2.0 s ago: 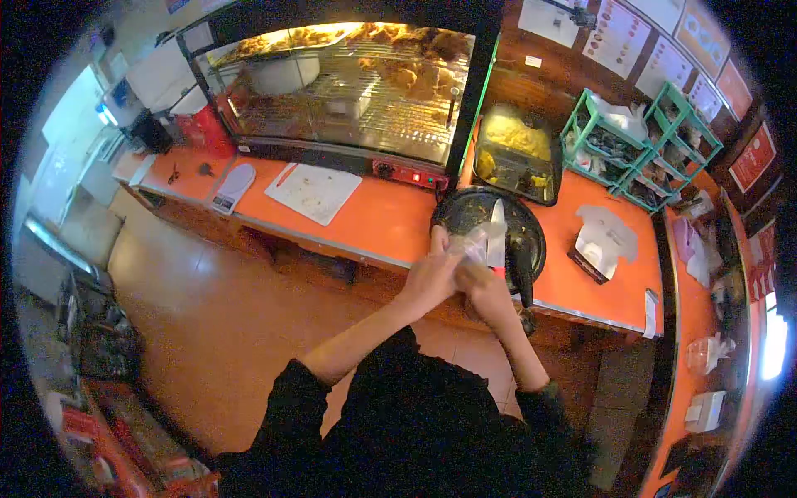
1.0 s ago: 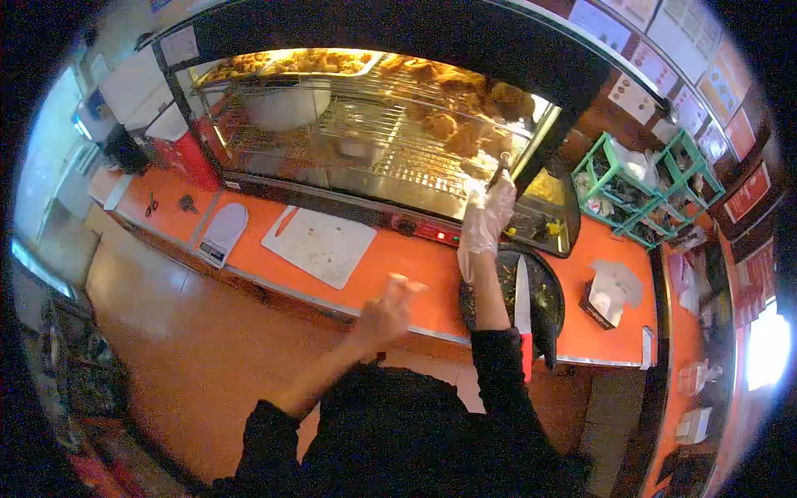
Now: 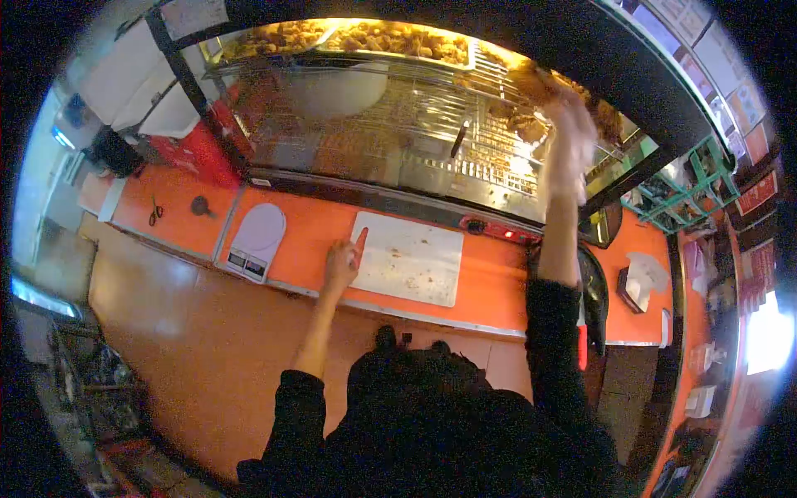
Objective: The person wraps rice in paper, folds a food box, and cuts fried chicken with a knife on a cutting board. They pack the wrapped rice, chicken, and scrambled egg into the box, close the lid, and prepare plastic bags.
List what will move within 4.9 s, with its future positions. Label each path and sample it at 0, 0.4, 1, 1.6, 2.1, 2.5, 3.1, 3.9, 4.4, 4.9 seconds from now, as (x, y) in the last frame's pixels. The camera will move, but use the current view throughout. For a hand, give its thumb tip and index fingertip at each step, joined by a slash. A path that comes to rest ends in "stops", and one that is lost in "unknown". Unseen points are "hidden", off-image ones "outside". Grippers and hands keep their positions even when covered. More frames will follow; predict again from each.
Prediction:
red-handled knife: (582, 326) (582, 326) (581, 304) (485, 303) (478, 301) (482, 302) (485, 300) (457, 306) (452, 299) (444, 294)
white cutting board: (406, 259) (457, 279) (491, 278) (533, 239) stops
fried chicken piece: (536, 85) (483, 268) (511, 261) stops
left hand: (352, 259)/(355, 252) (402, 286)/(400, 273) (419, 295)/(418, 285) (473, 269)/(481, 263) (467, 268)/(472, 266) (475, 263)/(479, 262) (471, 255)/(476, 254) (452, 262)/(458, 262) (436, 249)/(441, 247) (427, 254)/(432, 252)
right hand: (557, 103)/(556, 93) (477, 282)/(474, 272) (581, 327)/(587, 326) (495, 317)/(490, 327) (484, 315)/(483, 320) (490, 313)/(492, 317) (491, 307)/(497, 306) (466, 316)/(467, 319) (467, 310)/(468, 312) (453, 311)/(453, 309)

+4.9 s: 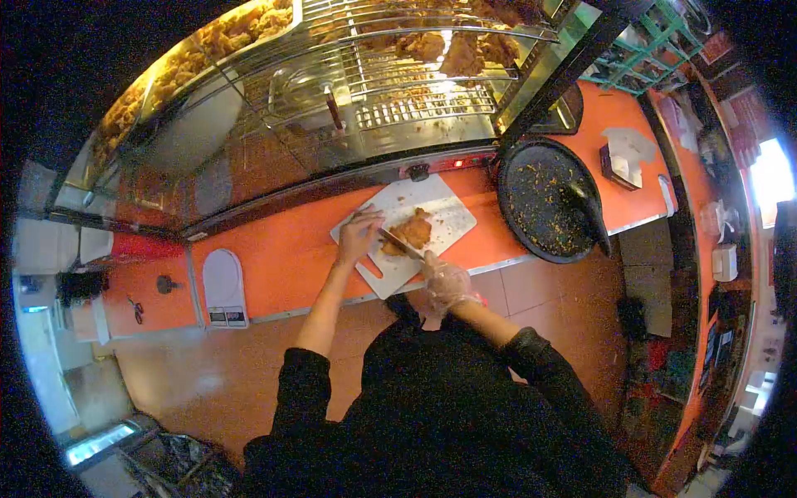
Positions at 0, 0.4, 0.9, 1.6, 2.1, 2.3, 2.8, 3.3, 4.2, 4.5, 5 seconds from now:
red-handled knife: (416, 254) (452, 244) (589, 172) stops
fried chicken piece: (407, 235) (407, 235) (407, 235) (551, 187) (631, 172) (635, 173) (631, 163) stops
sliding glass warmer door: (255, 137) (255, 137) (255, 137) (255, 137) (245, 115) (338, 78) (463, 84) (462, 90) hidden hidden hidden
black mesh food cover: (557, 112) (557, 112) (557, 112) (557, 112) (557, 112) (557, 112) (557, 112) (557, 81) (594, 39) (593, 36) (589, 36)
small black scoop: hidden hidden hidden hidden (541, 113) (541, 113) (541, 113) (541, 113) (541, 118) (525, 100) (520, 106)
left hand: (376, 226)/(381, 221) (366, 243)/(344, 226) (371, 251)/(348, 227) (326, 185)/(303, 172) (341, 106)/(316, 117) (423, 89)/(397, 95) (515, 126)/(501, 123) (546, 119)/(531, 133) (577, 46)/(573, 58) stops
right hand: (429, 272)/(430, 268) (467, 266)/(465, 254) (520, 198)/(529, 195) (550, 179)/(545, 179) (636, 163)/(641, 166) (632, 166)/(639, 165) (617, 177)/(616, 172) (573, 147)/(569, 144) (542, 106)/(537, 103) (534, 101)/(527, 98) (528, 109)/(519, 101)

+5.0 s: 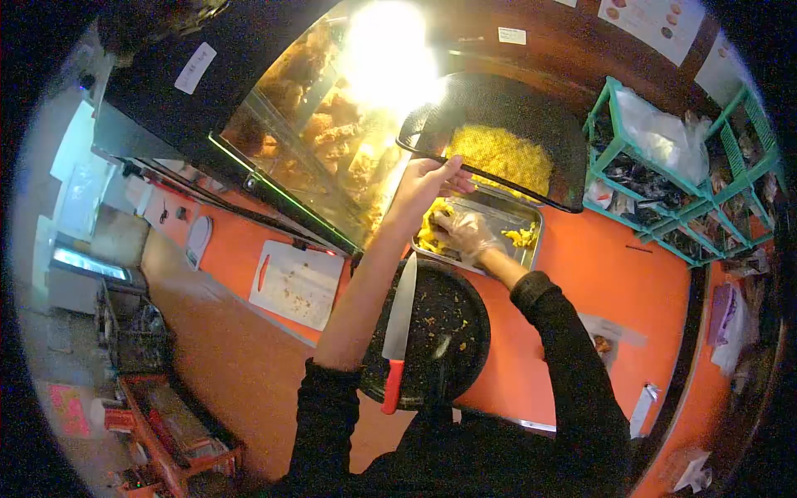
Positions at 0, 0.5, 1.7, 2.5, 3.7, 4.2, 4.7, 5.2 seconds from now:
black mesh food cover: (493, 139) (499, 137) (503, 137) (497, 140) (499, 138) (499, 151) (494, 193) (494, 200)
small black scoop: (440, 222) (483, 234) (586, 329) (513, 269) (514, 271) (561, 340) (492, 250) (492, 250)
scrambled egg portion: (435, 222) (472, 233) (581, 330) hidden (562, 341) stops
left hand: (459, 155)/(465, 177) (462, 157)/(468, 173) (458, 159)/(460, 175) (456, 164)/(458, 184) (458, 158)/(459, 172) (457, 180)/(459, 188) (435, 250)/(439, 250) (545, 385)/(552, 357)
right hand: (435, 229)/(438, 215) (477, 236)/(486, 228) (572, 353)/(584, 333) (511, 266)/(516, 262) (514, 289)/(510, 279) (561, 366)/(577, 346) (518, 321)/(520, 316) (586, 274)/(614, 250)

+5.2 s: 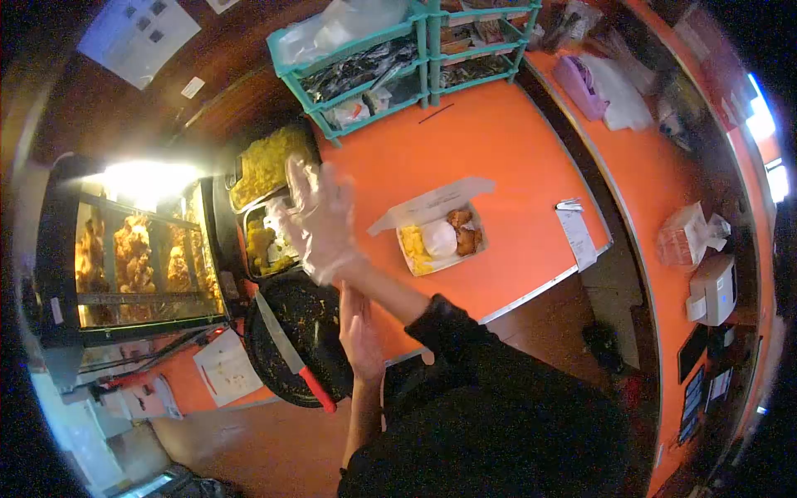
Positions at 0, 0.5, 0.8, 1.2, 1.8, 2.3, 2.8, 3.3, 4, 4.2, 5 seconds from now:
dark green sauce packet: hidden hidden hidden hidden hidden hidden hidden (489, 182) (443, 227) (434, 232) (457, 242)
dark red sauce packet: hidden hidden hidden hidden hidden hidden hidden hidden hidden outside (459, 220)
left hand: (348, 311)/(347, 283) (343, 329)/(356, 309) (329, 331)/(332, 307) (342, 331)/(338, 308) (332, 251)/(306, 253) (349, 286)/(339, 291) (408, 204)/(400, 202) (497, 174)/(487, 161) (452, 230)/(441, 224) (437, 230)/(424, 227) (451, 272)/(439, 271)
right hand: (285, 210)/(299, 167) (324, 241)/(333, 197) (327, 305)/(328, 257) (368, 313)/(371, 271) (480, 326)/(451, 304) (459, 90)/(461, 76) (484, 75)/(481, 72) (507, 113)/(496, 108) outside outside (456, 198)/(441, 183)

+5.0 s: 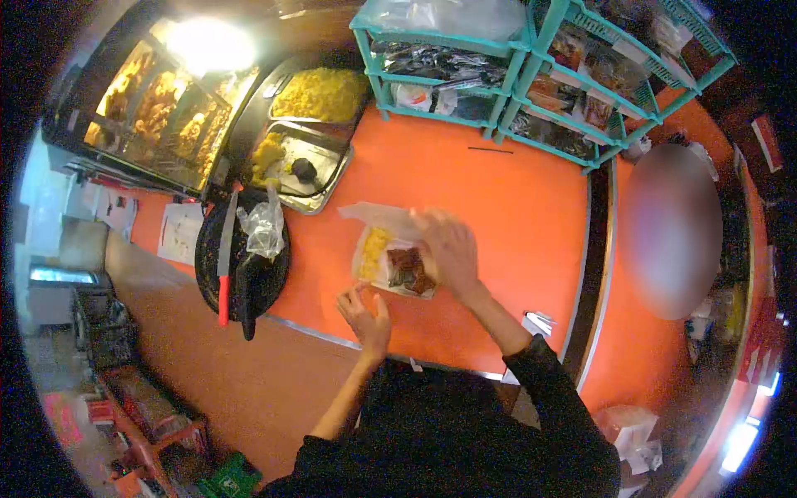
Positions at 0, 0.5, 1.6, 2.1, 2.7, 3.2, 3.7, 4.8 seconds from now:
orange cardboard food box: (397, 258) (409, 279) (412, 265) (425, 275) (483, 303) (482, 303) (494, 304) (573, 320)
scrambled egg portion: (372, 253) (432, 256) hidden hidden hidden hidden hidden hidden
dark red sauce packet: (406, 261) (384, 289) hidden hidden hidden hidden hidden hidden
left hand: (377, 296)/(368, 288) (380, 317)/(377, 313) (380, 240)/(381, 235) (410, 235)/(412, 233) (485, 319)/(497, 286) (472, 322)/(487, 285) (477, 318)/(483, 277) (539, 291)/(552, 267)
right hand: (421, 240)/(415, 218) (424, 319)/(432, 276) (442, 247)/(447, 241) (463, 256)/(468, 244) (664, 249)/(671, 244) (675, 263)/(675, 259) (640, 274)/(636, 279) (686, 295)/(687, 295)

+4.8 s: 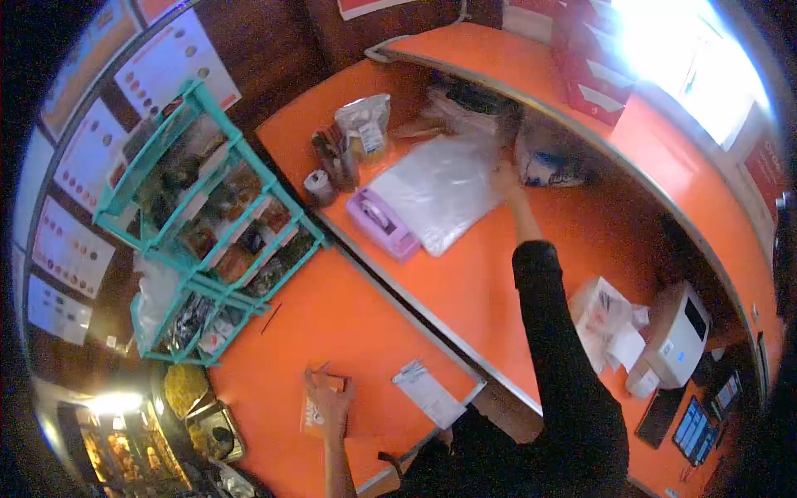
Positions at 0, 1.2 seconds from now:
orange cardboard food box: (325, 403) (377, 342)
left hand: (352, 377)/(333, 360) (319, 98)/(316, 99)
right hand: (484, 185)/(489, 181) (502, 196)/(498, 198)

